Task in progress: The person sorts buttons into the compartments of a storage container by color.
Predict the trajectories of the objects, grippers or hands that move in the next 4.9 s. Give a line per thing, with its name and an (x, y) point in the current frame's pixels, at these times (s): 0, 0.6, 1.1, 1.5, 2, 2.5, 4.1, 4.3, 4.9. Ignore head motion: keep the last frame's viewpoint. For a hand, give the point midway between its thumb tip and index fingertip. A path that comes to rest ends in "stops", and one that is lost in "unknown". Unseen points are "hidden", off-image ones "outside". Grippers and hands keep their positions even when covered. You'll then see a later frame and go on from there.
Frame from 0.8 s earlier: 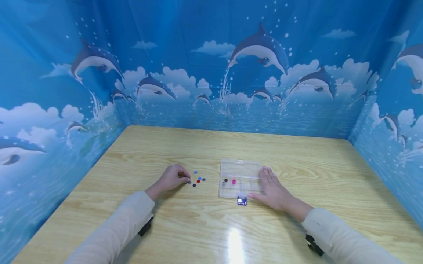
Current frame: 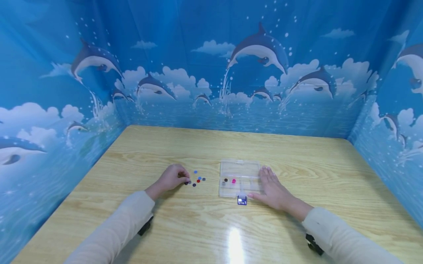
left hand: (188, 180) (187, 180) (186, 180) (185, 180) (185, 181) (183, 181) (188, 170) (190, 170) (195, 168)

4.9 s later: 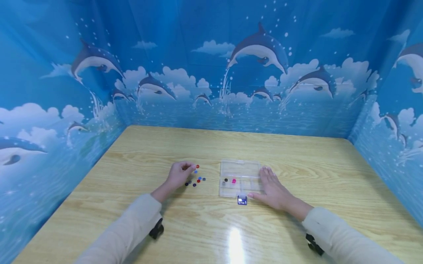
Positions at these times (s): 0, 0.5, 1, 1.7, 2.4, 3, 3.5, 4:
red button: (198, 166) (203, 166) (207, 167) (216, 167) (221, 167) (229, 168) (236, 169) (243, 173)
wooden toothpick: (194, 166) (199, 167) (203, 166) (212, 167) (217, 167) (225, 168) (232, 168) (239, 172)
left hand: (195, 168) (200, 168) (204, 167) (213, 168) (218, 167) (227, 169) (234, 169) (240, 173)

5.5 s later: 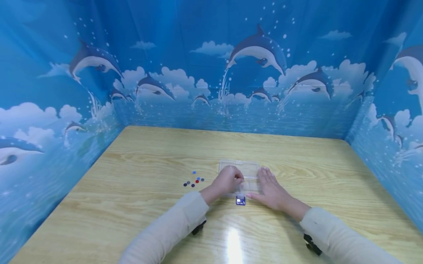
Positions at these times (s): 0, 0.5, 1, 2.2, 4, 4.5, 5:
wooden toothpick: hidden (231, 173) (225, 170) (210, 170) hidden hidden hidden
left hand: (243, 181) (232, 173) (226, 170) (211, 169) (196, 182) stops

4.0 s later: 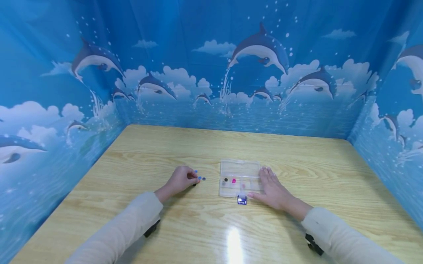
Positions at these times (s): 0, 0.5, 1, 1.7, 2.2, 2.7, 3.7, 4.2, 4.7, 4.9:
left hand: (197, 181) (198, 182) (198, 182) (198, 182) (198, 183) (197, 183) (203, 176) (206, 174) (209, 172) (210, 172)

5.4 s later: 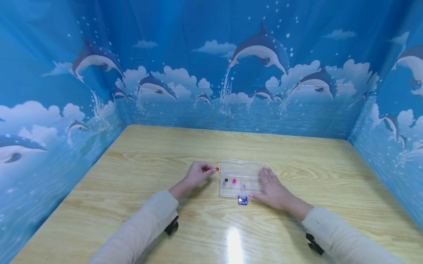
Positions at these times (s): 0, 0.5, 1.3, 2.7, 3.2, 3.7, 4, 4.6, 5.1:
red button: (217, 169) (223, 169) (230, 169) (245, 175) (249, 177) (248, 178) (247, 185) stops
wooden toothpick: (213, 169) (218, 169) (225, 169) (240, 175) (244, 176) (244, 176) (245, 178) (243, 175) (238, 174)
left hand: (215, 171) (220, 172) (228, 172) (242, 178) (246, 179) (246, 180) (246, 180) (243, 175) (239, 175)

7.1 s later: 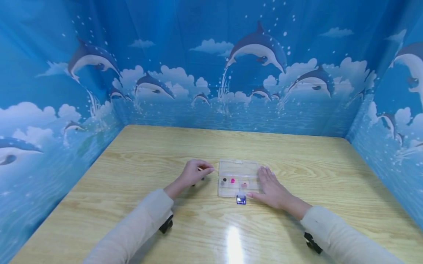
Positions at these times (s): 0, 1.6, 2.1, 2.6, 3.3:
left hand: (213, 169) (199, 177) stops

